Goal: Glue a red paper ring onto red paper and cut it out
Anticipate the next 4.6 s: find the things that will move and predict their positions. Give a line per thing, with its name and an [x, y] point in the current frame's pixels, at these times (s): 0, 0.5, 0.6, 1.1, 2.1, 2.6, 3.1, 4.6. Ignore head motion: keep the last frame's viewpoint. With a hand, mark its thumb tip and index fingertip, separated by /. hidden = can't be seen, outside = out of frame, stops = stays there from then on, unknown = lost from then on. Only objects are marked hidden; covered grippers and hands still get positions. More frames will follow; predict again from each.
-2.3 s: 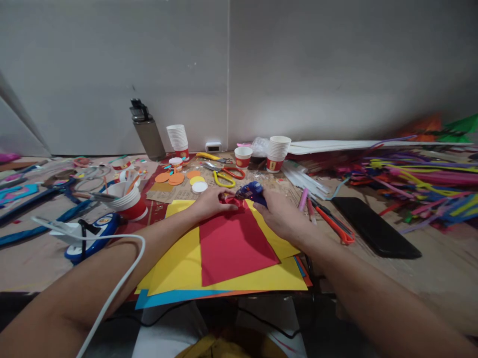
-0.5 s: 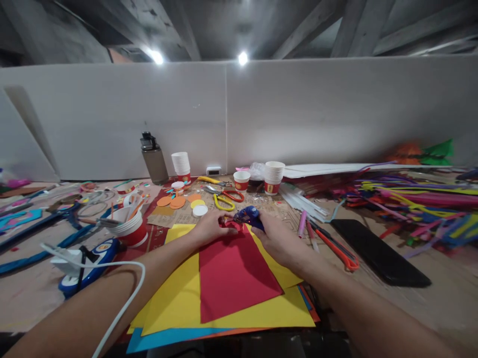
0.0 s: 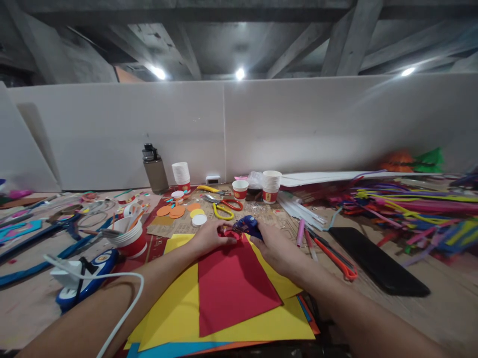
blue hot glue gun: [248, 225] [248, 225] [248, 225] [246, 225] [243, 228] [259, 214] [265, 206] [259, 218]
left hand: [235, 241]/[233, 227] [236, 242]/[233, 227] [236, 241]/[232, 226] [236, 241]/[232, 226] [235, 241]/[232, 227] [235, 240]/[233, 227] [235, 240]/[230, 225] [219, 241]/[216, 234]
right hand: [251, 237]/[248, 232] [255, 235]/[250, 231] [254, 235]/[250, 231] [252, 235]/[250, 231] [249, 237]/[247, 231] [260, 225]/[261, 220] [261, 213]/[263, 216] [245, 255]/[247, 241]

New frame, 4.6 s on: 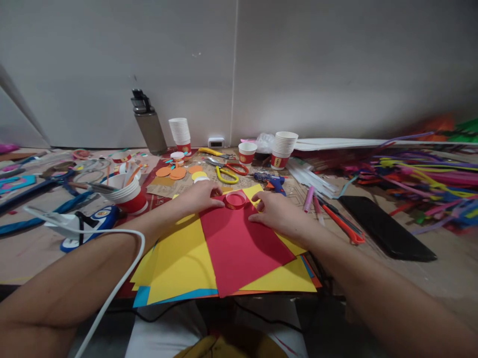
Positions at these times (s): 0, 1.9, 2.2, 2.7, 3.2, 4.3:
red paper sheet: [243, 242] [259, 173] [248, 204] [240, 213] [248, 210] [240, 218]
red paper ring: [235, 200] [227, 165] [219, 209] [207, 209] [219, 201] [215, 203]
left hand: [224, 204]/[221, 197] [204, 159]/[230, 181] [232, 189]/[228, 193] [230, 192]/[227, 194] [220, 203]/[224, 186] [217, 213]/[221, 198]
right hand: [251, 217]/[253, 205] [286, 164]/[291, 157] [266, 179]/[270, 172] [262, 197]/[264, 188] [266, 199]/[273, 187] [277, 187]/[289, 188]

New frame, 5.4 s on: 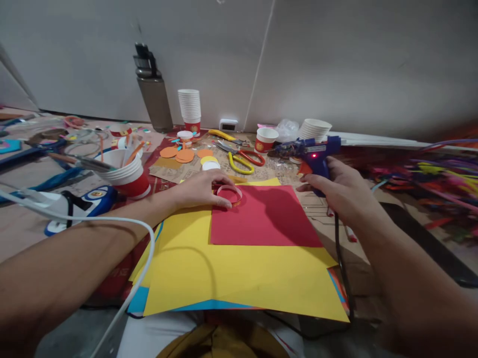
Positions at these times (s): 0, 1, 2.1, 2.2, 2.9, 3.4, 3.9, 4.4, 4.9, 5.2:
blue hot glue gun: [314, 151] [256, 186] [249, 188] [250, 188] [250, 188] [249, 188] [250, 188] [249, 189] [253, 189] [248, 189]
right hand: [301, 175]/[303, 171] [260, 203]/[257, 194] [257, 201]/[251, 189] [258, 201]/[250, 187] [257, 204]/[254, 196] [257, 203]/[252, 192] [257, 204]/[254, 197] [258, 203]/[254, 194] [260, 204]/[256, 195] [256, 205]/[250, 194]

